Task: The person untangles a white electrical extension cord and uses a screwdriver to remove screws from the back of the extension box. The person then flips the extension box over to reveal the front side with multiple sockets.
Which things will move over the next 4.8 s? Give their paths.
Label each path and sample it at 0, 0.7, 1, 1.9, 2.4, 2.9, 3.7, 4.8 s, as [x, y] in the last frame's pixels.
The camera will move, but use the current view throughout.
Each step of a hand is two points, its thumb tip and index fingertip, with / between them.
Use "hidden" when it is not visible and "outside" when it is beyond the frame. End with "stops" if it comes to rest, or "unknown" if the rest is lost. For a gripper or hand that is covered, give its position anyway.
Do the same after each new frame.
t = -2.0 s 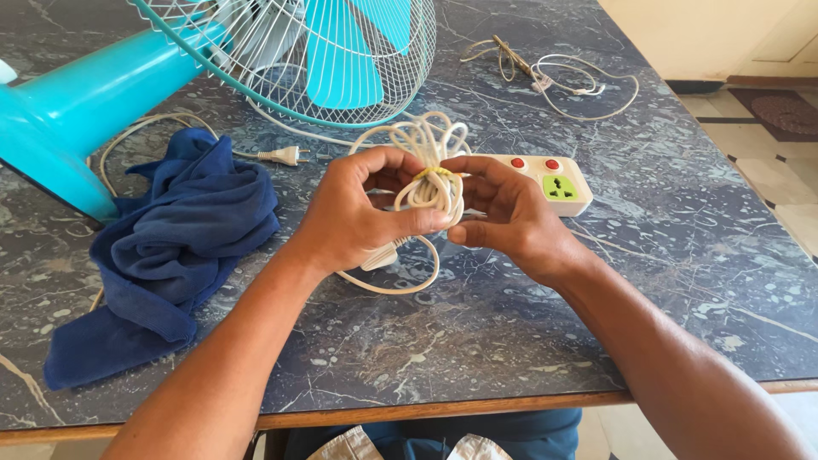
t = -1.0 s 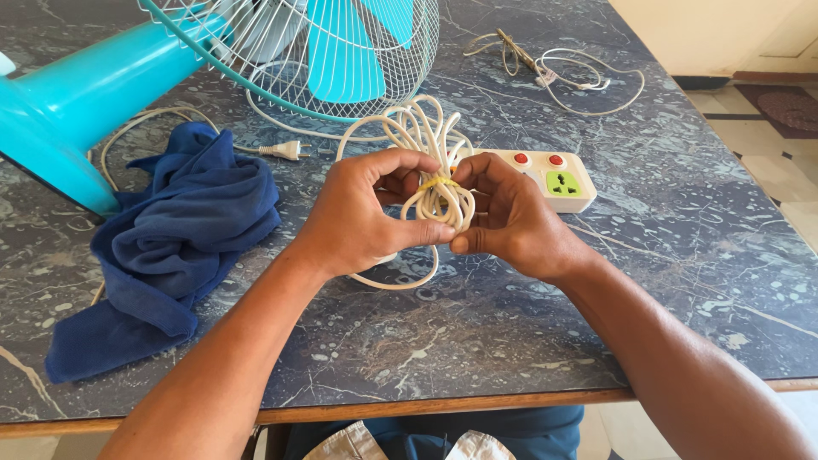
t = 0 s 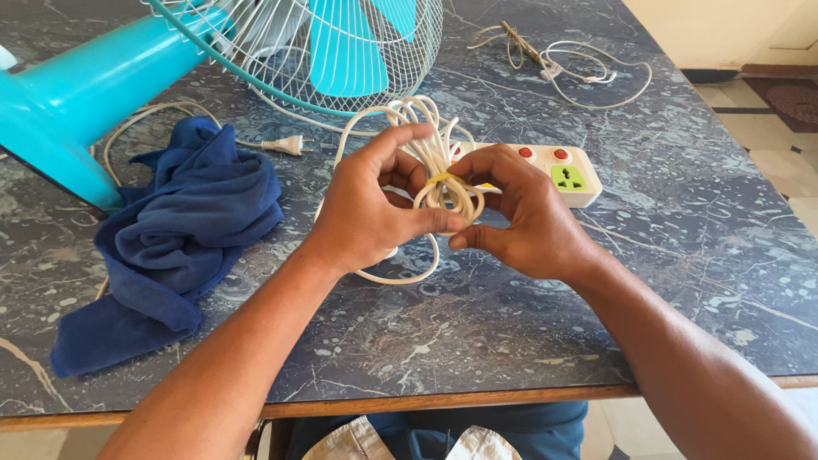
white extension cord with plug: [437, 172] [461, 155] [461, 156] [462, 153] [456, 157] [452, 151] [453, 148] [447, 157]
yellow coiled band: [441, 178] [463, 151] [466, 155] [469, 154] [462, 161] [462, 158] [463, 178] [457, 171]
left hand: [458, 224]/[435, 132] [451, 187]/[454, 164] [460, 202]/[452, 166] [458, 198]/[445, 164] [469, 225]/[453, 169] [473, 219]/[453, 173] [472, 216]/[445, 186] [452, 198]/[447, 174]
right hand: [450, 242]/[448, 172] [480, 216]/[475, 148] [470, 221]/[474, 160] [465, 222]/[472, 177] [456, 223]/[468, 173] [466, 217]/[473, 166] [462, 224]/[473, 182] [482, 196]/[465, 165]

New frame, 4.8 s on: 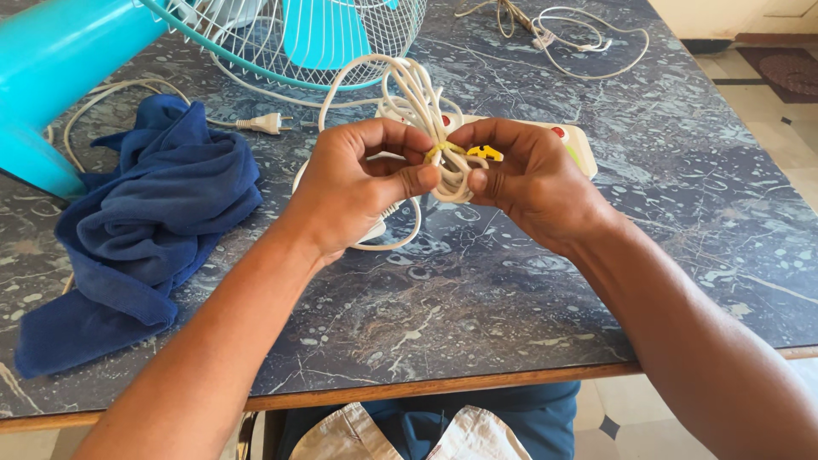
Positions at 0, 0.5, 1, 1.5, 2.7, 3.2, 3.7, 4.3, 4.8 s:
white extension cord with plug: [431, 133] [436, 135] [444, 125] [444, 122] [450, 128] [440, 119] [442, 118] [441, 109] [427, 156]
yellow coiled band: [442, 148] [455, 162] [452, 142] [449, 134] [454, 149] [444, 137] [453, 146] [444, 160] [420, 143]
left hand: [437, 178]/[432, 152] [450, 172]/[441, 167] [460, 179]/[446, 143] [452, 172]/[438, 142] [459, 198]/[443, 154] [462, 176]/[427, 145] [463, 176]/[431, 164] [441, 168]/[425, 153] [420, 148]/[411, 134]
right hand: [469, 176]/[451, 142] [466, 176]/[462, 155] [475, 147]/[466, 139] [478, 171]/[465, 132] [475, 168]/[476, 148] [467, 176]/[462, 129] [469, 178]/[470, 132] [457, 183]/[457, 156] [462, 170]/[465, 160]

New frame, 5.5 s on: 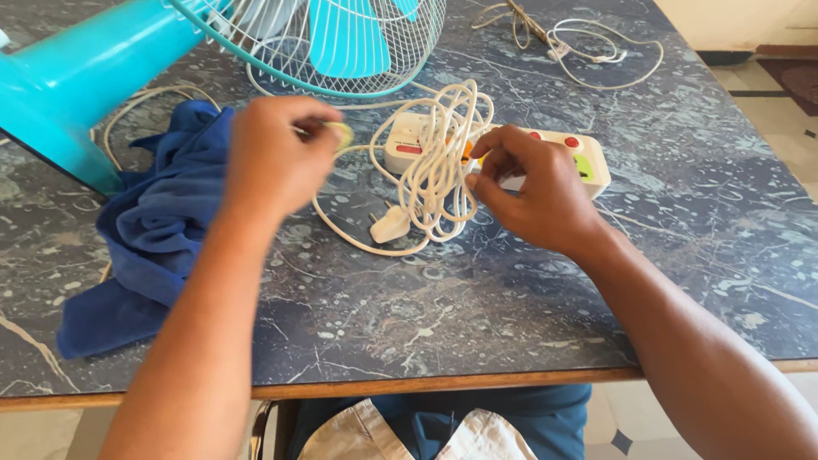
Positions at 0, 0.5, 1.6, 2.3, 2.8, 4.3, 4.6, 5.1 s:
yellow coiled band: [340, 133] [299, 148] [289, 150] [329, 157] hidden [312, 128] stops
left hand: [341, 134]/[340, 122] [297, 145]/[294, 139] [286, 151]/[284, 144] [327, 162]/[324, 154] [337, 148]/[336, 145] [386, 163]/[383, 144] [450, 172]/[433, 142] [435, 188]/[429, 169]
right hand: [475, 183]/[480, 161] [467, 186]/[475, 169] [465, 185]/[472, 172] [458, 194]/[464, 168] [473, 183]/[475, 154] [484, 191]/[482, 178] [463, 199]/[465, 174] [493, 175]/[511, 127]

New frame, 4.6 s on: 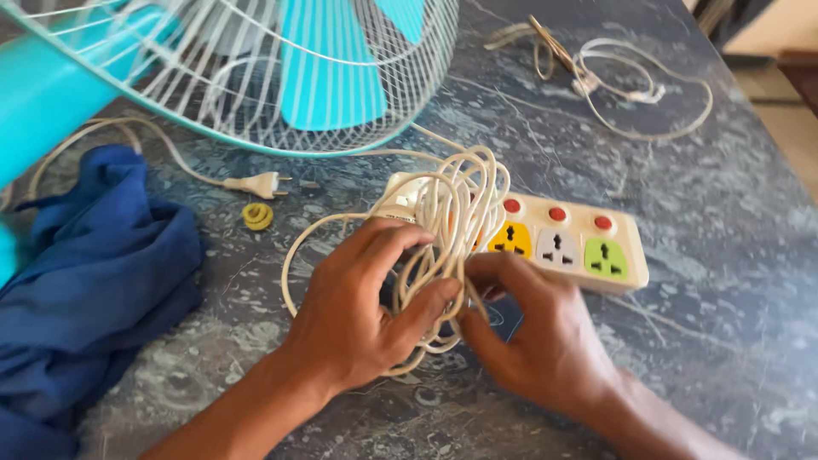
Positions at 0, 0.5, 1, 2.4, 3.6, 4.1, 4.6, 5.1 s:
white extension cord with plug: [447, 249] [440, 249] [442, 267] [460, 259] [467, 253] [460, 263] [458, 255] [461, 262]
white extension box with colored sockets: [514, 233] [506, 230] [529, 250] [632, 251] [628, 240] [619, 248] [622, 246] [651, 236]
left hand: [445, 281]/[425, 234] [425, 296]/[420, 254] [408, 313]/[401, 273] [398, 343]/[369, 289] [376, 318]/[388, 265] [402, 294]/[400, 261] [426, 306]/[413, 251] [379, 274]/[377, 223]
right hand: [462, 309]/[467, 274] [503, 264]/[531, 205] [524, 297]/[532, 210] [510, 276]/[544, 188] [513, 265]/[525, 233] [505, 272]/[528, 201] [500, 268]/[533, 178] [530, 264]/[564, 196]

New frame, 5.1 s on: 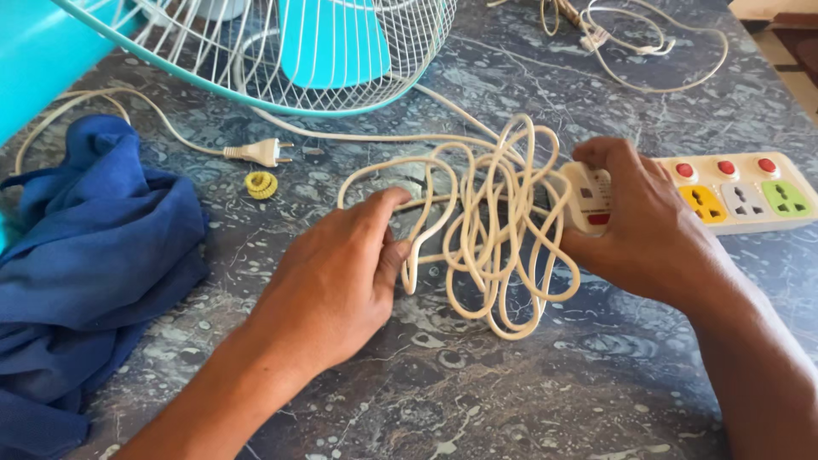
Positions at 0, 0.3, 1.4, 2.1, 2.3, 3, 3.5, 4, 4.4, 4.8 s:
white extension cord with plug: [493, 230] [494, 240] [479, 230] [460, 249] [445, 249] [354, 212] [354, 207] [449, 261] [468, 258] [453, 278]
white extension box with colored sockets: [690, 197] [705, 193] [708, 205] stops
left hand: [403, 248]/[398, 193] [376, 245]/[385, 211] [425, 239]/[397, 189] [512, 326]/[460, 212] [470, 292]/[439, 259] [364, 222]/[366, 188] [375, 232]/[350, 203] [453, 378]/[420, 290] [473, 292]/[431, 200] [446, 240]/[429, 227]
right hand: [557, 233]/[591, 161] [573, 226]/[604, 160] [572, 205]/[549, 157] [506, 278]/[480, 198] [495, 283]/[475, 195] [482, 308]/[463, 293] [558, 253]/[523, 249] [659, 152]/[635, 169] [555, 211]/[549, 216] [530, 242]/[545, 223]

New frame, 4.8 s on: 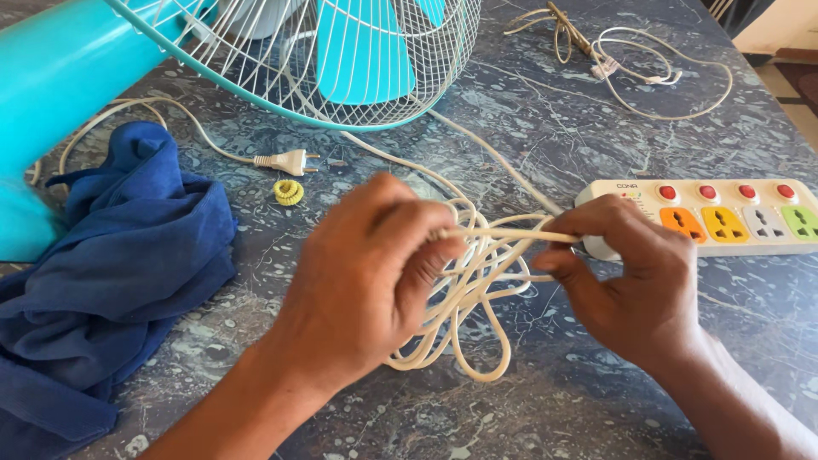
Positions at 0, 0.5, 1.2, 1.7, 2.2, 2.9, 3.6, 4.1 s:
white extension cord with plug: [467, 281] [438, 285] [439, 291] [441, 299] [446, 292] [396, 332] [335, 325] [273, 297]
white extension box with colored sockets: [709, 217] [709, 217] [709, 217] [709, 217] [709, 217] [626, 229] [629, 258] [597, 265]
left hand: [463, 244]/[446, 232] [364, 155]/[346, 155] [209, 128]/[196, 135] [190, 117]/[185, 138] [297, 238]/[273, 209] [414, 377]/[425, 231] [485, 346]/[504, 292] [448, 273]/[526, 208]
right hand: [540, 251]/[555, 233] [534, 255]/[542, 220] [560, 282]/[573, 225] [650, 189]/[644, 163] [632, 244]/[636, 178] [523, 269]/[543, 188] [619, 297]/[622, 229] [594, 261]/[613, 247]

